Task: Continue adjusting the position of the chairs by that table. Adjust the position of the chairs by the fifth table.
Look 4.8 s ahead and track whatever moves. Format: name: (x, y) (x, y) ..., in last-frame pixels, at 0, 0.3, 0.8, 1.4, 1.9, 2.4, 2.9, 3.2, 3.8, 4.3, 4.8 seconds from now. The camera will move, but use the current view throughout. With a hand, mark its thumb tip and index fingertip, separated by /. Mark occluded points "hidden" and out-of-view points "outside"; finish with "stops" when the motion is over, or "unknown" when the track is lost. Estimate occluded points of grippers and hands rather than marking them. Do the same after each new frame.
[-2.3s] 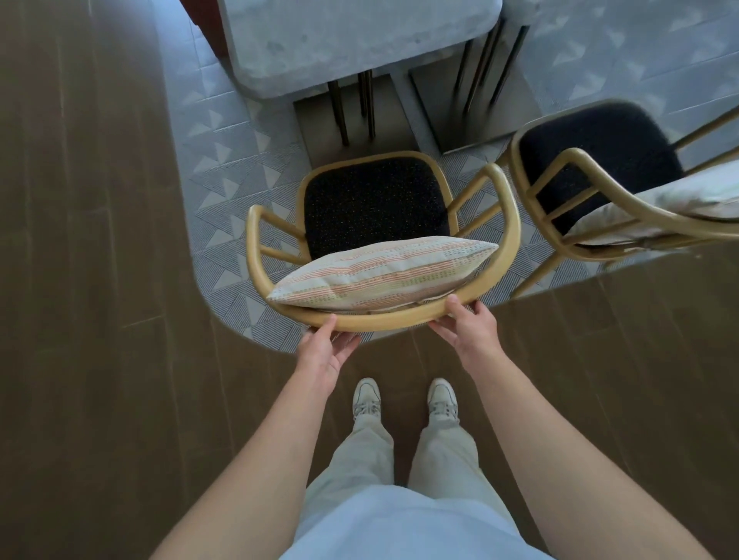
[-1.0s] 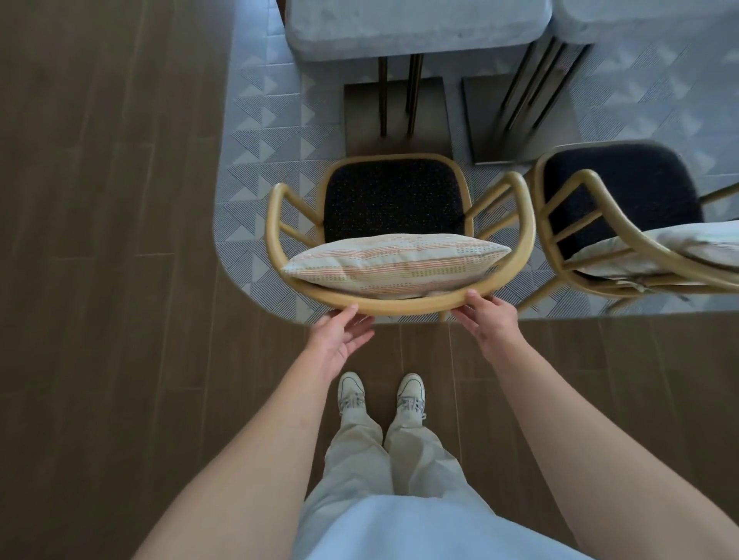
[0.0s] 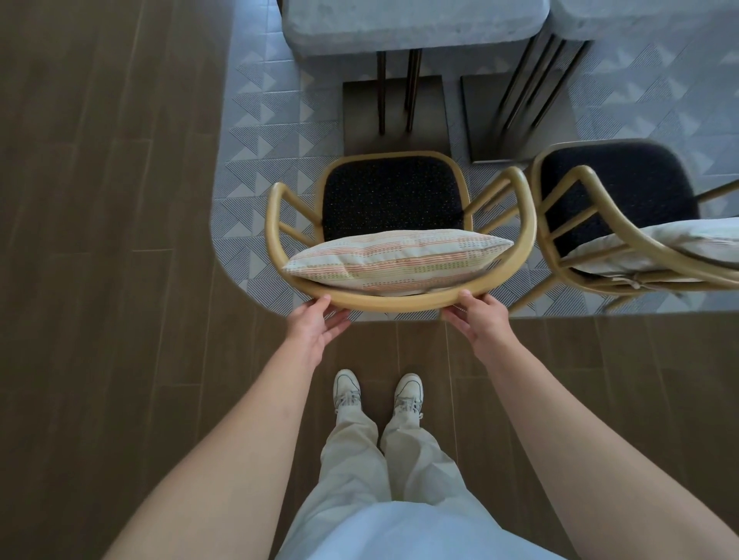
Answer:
left hand: (331, 299)/(332, 299) (330, 298)/(329, 296) (331, 291)/(331, 292) (312, 252)/(322, 255) (301, 90)/(336, 92) outside outside outside outside outside outside
right hand: (459, 293)/(458, 293) (460, 292)/(458, 291) (460, 286)/(460, 286) (457, 257)/(460, 260) (483, 102)/(467, 106) outside outside outside outside outside outside

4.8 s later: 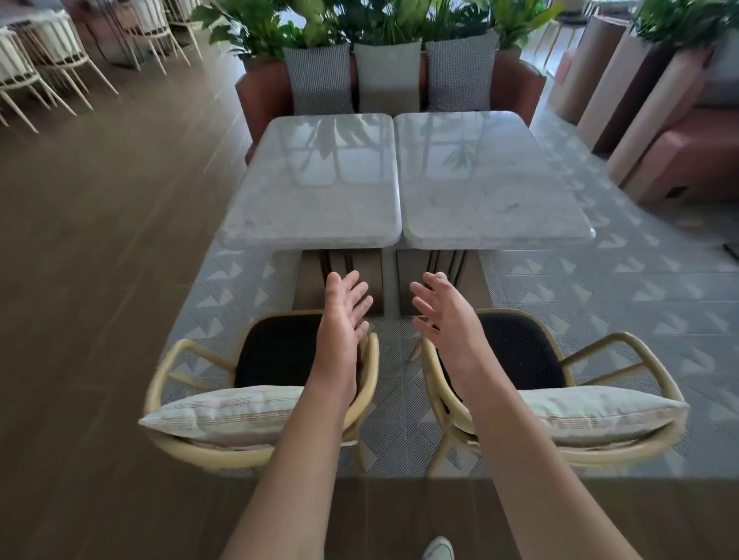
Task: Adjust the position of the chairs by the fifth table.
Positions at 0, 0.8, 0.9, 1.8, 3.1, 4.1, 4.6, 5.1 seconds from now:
wooden armchair with black seat and striped cushion: (271, 383) (271, 383) (271, 383) (273, 381) (284, 385) (301, 384) stops
left hand: (330, 275)/(358, 270) (188, 407)/(198, 410) (182, 426)/(188, 430) (200, 449)/(190, 449) (207, 457)/(196, 448) (173, 361)/(192, 360) (166, 238)/(224, 228) (265, 230)/(312, 222)
right hand: (433, 278)/(423, 274) (273, 405)/(273, 407) (275, 426)/(274, 429) (294, 443)/(304, 440) (306, 458)/(317, 443) (275, 364)/(282, 367) (275, 259)/(291, 247) (419, 255)/(407, 245)

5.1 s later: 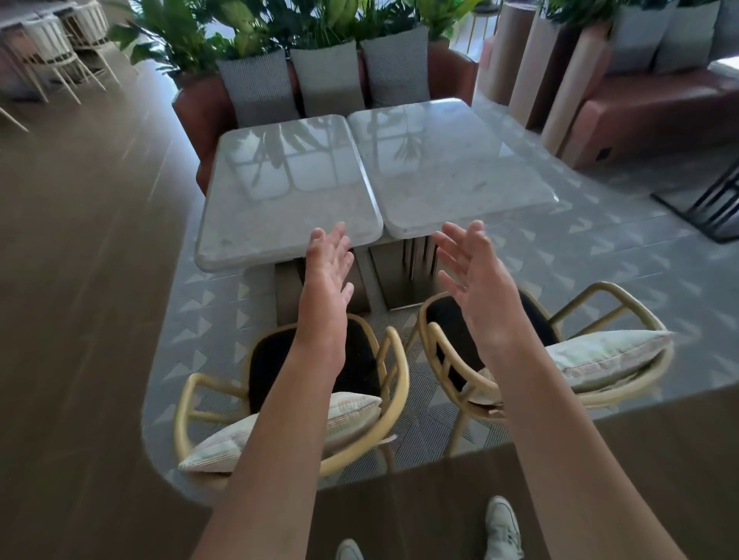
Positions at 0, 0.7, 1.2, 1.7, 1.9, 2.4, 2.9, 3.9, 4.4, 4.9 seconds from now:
wooden armchair with black seat and striped cushion: (543, 346) (543, 346) (543, 346) (543, 346) (543, 346) (543, 346) (515, 345) (502, 344) (496, 335) (496, 335)
left hand: (320, 229)/(347, 218) (503, 199)/(488, 201) (521, 221)/(517, 219) (607, 276)/(584, 281) (602, 326)/(601, 335) (570, 405)/(561, 410) (562, 398)/(550, 397) (560, 398)/(547, 398) (553, 370)/(541, 371) (628, 271)/(601, 263)
right hand: (471, 228)/(444, 224) (588, 190)/(544, 199) (613, 208)/(574, 212) (688, 249)/(648, 260) (690, 294)/(670, 301) (641, 386)/(637, 384) (626, 388)/(621, 384) (624, 388)/(620, 386) (634, 365)/(621, 373) (732, 255)/(677, 263)

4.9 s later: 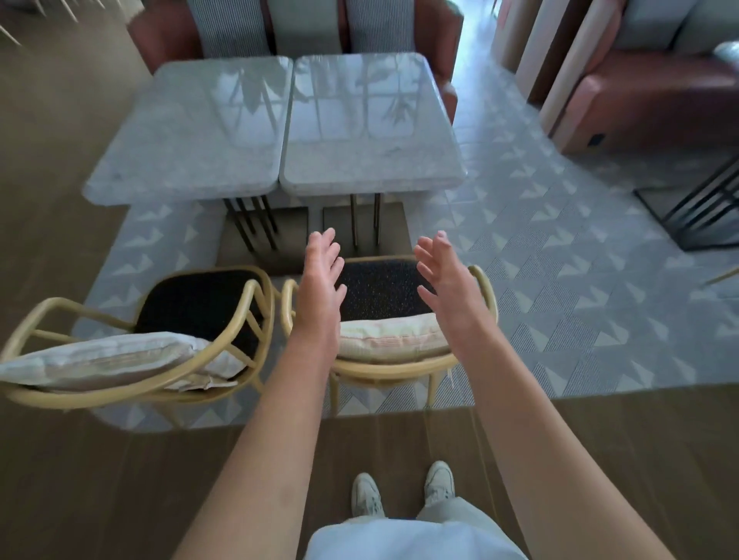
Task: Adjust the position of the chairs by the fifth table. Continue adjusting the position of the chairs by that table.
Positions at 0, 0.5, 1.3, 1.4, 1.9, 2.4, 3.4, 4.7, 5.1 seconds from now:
left hand: (314, 236)/(332, 228) (408, 164)/(426, 153) outside outside outside outside outside outside outside
right hand: (436, 235)/(420, 240) (572, 166)/(528, 160) outside outside outside outside outside outside outside

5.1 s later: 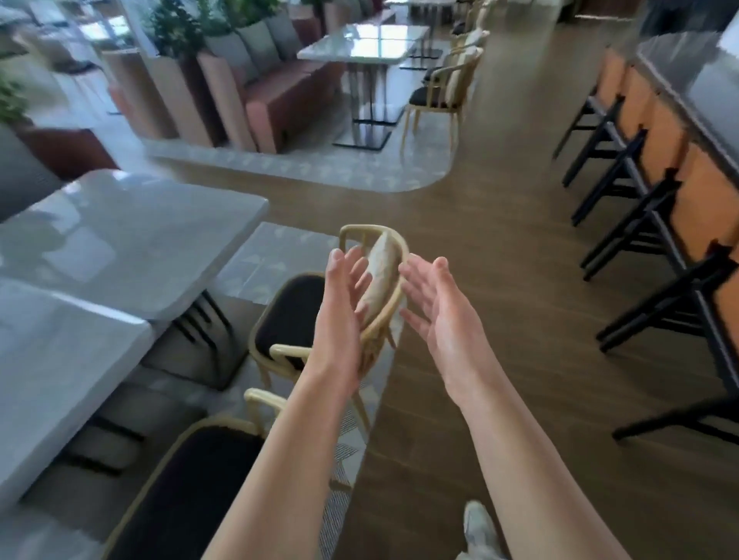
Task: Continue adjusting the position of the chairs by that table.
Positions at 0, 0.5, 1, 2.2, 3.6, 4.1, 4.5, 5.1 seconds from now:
wooden armchair with black seat and pale checked cushion: (202, 491) (202, 491) (202, 491) (202, 491) (228, 536) (230, 535) (229, 536) (237, 538)
left hand: (339, 252)/(367, 243) (239, 295)/(239, 284) (262, 361)/(251, 337) (404, 215)/(349, 236) outside outside outside outside
right hand: (437, 256)/(407, 251) (337, 205)/(300, 226) (369, 219)/(317, 245) (410, 156)/(376, 176) (313, 504)/(320, 490) (314, 497)/(316, 482) (314, 494)/(316, 480) (301, 464)/(308, 456)

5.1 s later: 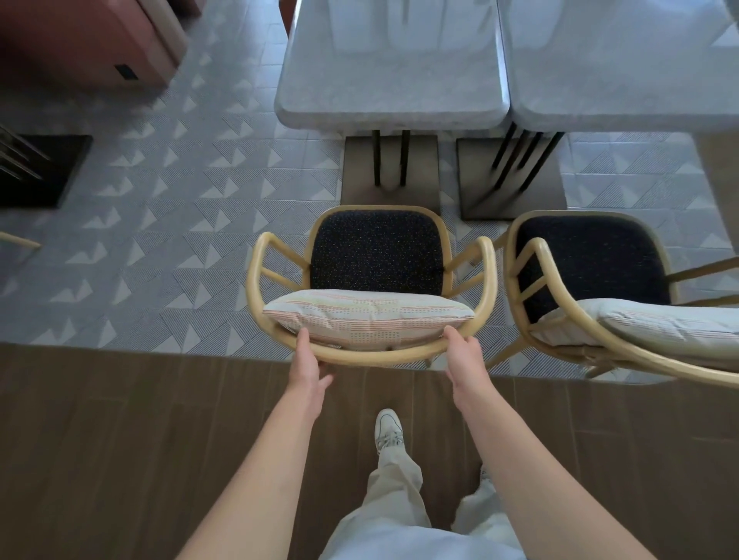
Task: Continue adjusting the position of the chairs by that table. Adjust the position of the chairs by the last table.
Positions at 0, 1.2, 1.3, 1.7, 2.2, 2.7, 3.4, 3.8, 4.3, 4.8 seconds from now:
left hand: (305, 325)/(306, 333) outside outside outside unknown
right hand: (447, 326)/(454, 329) outside outside unknown

